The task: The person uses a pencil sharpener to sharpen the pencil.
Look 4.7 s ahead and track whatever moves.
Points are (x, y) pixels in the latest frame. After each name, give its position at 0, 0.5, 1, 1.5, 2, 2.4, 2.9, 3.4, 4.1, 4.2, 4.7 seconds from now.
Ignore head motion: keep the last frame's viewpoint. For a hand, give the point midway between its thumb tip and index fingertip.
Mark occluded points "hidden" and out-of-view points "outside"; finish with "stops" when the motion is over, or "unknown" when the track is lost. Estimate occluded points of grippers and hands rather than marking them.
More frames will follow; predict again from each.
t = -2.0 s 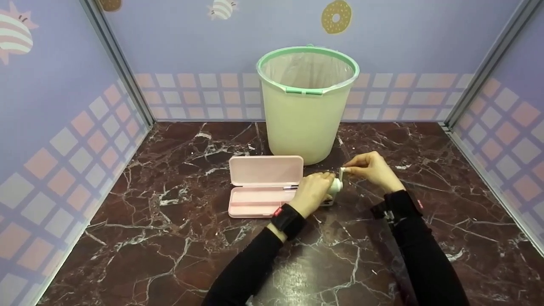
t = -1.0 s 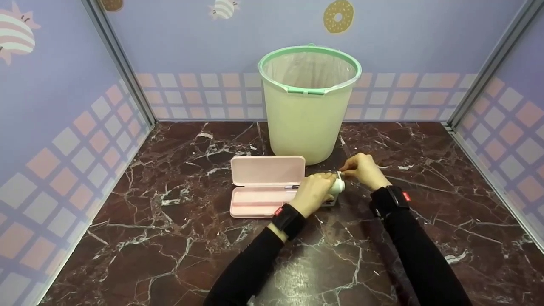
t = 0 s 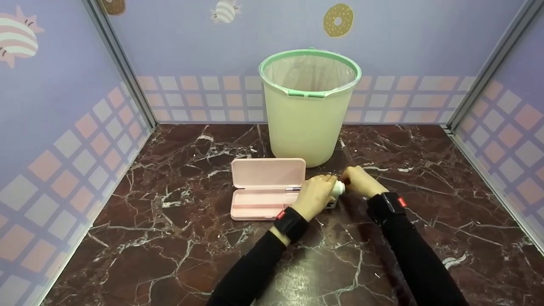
right hand: (341, 184) (341, 194) (343, 202) (345, 199) (345, 189) (345, 185) (343, 171) (341, 167) (338, 177) (338, 182) (340, 195)

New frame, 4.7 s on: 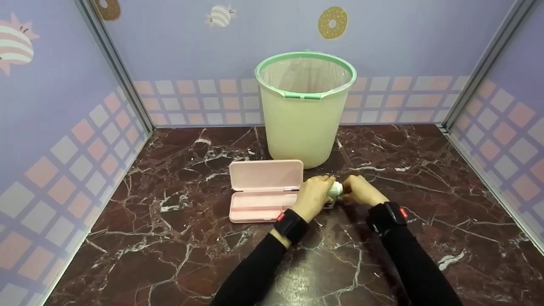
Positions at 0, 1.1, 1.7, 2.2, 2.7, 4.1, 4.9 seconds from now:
right hand: (338, 196) (344, 201) (346, 189) (345, 185) (341, 173) (337, 180) (338, 201)

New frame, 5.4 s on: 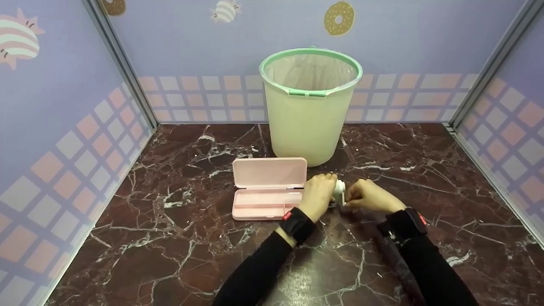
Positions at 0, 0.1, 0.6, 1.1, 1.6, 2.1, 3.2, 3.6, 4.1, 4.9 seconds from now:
right hand: (344, 202) (345, 202) (348, 194) (349, 179) (344, 167) (342, 166) (339, 181) (342, 189) (344, 201) (345, 172)

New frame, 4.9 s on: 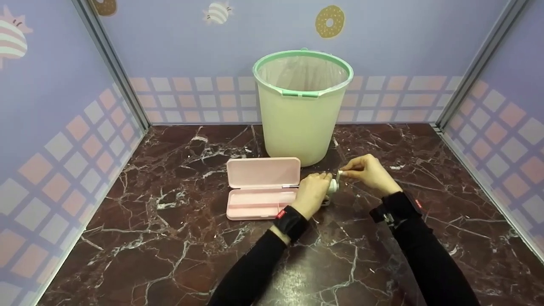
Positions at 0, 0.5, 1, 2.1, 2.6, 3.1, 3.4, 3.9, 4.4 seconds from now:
right hand: (338, 171) (334, 166) (334, 183) (338, 200) (340, 199) (342, 192) (340, 181) (336, 167) (332, 169)

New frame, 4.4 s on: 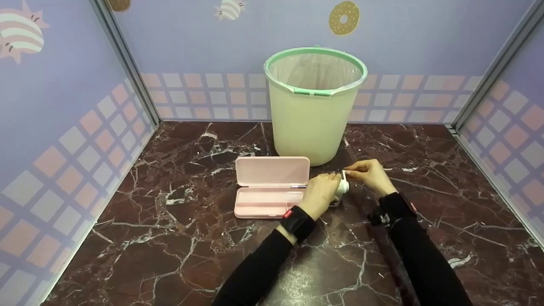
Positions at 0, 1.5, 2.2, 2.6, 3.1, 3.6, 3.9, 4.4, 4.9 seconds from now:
right hand: (342, 169) (350, 200) (352, 190) (351, 178) (349, 169) (346, 164) (345, 165) (343, 173) (345, 194)

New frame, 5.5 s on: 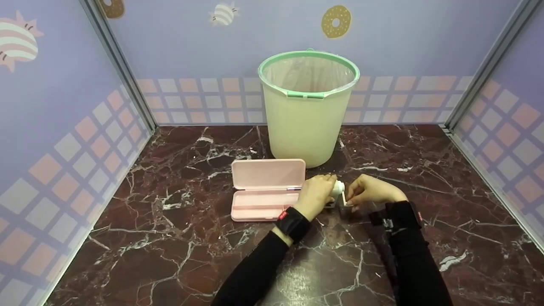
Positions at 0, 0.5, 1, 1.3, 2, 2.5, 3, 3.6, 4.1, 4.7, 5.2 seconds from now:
right hand: (346, 201) (347, 194) (347, 179) (345, 171) (340, 168) (340, 180) (342, 198) (347, 201) (347, 196) (347, 191) (348, 187)

